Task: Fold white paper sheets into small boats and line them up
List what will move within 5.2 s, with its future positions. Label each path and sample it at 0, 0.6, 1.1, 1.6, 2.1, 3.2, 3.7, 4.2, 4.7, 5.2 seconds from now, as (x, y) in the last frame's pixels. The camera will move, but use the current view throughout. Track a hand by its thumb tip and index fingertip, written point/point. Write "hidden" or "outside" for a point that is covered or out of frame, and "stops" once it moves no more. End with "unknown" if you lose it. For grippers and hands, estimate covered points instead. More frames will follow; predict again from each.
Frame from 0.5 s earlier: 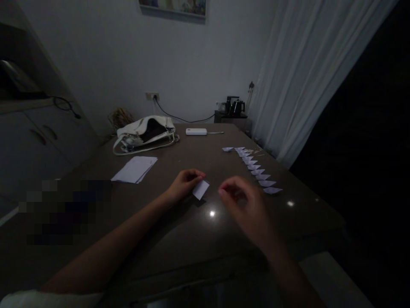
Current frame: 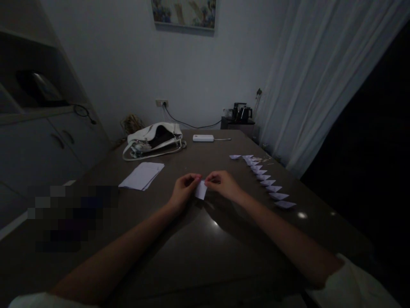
folded white paper: (201, 190) (206, 188) (209, 188) stops
left hand: (202, 178)/(201, 178) (207, 182)/(206, 179) (208, 183)/(203, 182) (207, 183)/(203, 183) (207, 182)/(204, 187) (206, 183)/(202, 186) (205, 184)/(204, 184) (206, 189)/(205, 189) (205, 183)/(204, 186) (204, 184)/(202, 187)
right hand: (205, 183)/(205, 184) (208, 183)/(208, 185) (209, 181)/(211, 178) stops

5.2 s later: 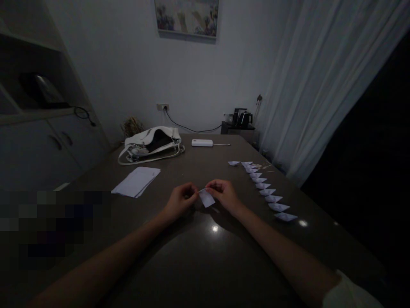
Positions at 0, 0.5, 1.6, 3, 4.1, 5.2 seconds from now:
folded white paper: (206, 198) (206, 196) (198, 202) (203, 195) stops
left hand: (200, 193)/(198, 196) (202, 191)/(199, 194) (204, 194)/(201, 193) (201, 190)/(200, 187) (201, 189)/(198, 191) (202, 190)/(202, 200)

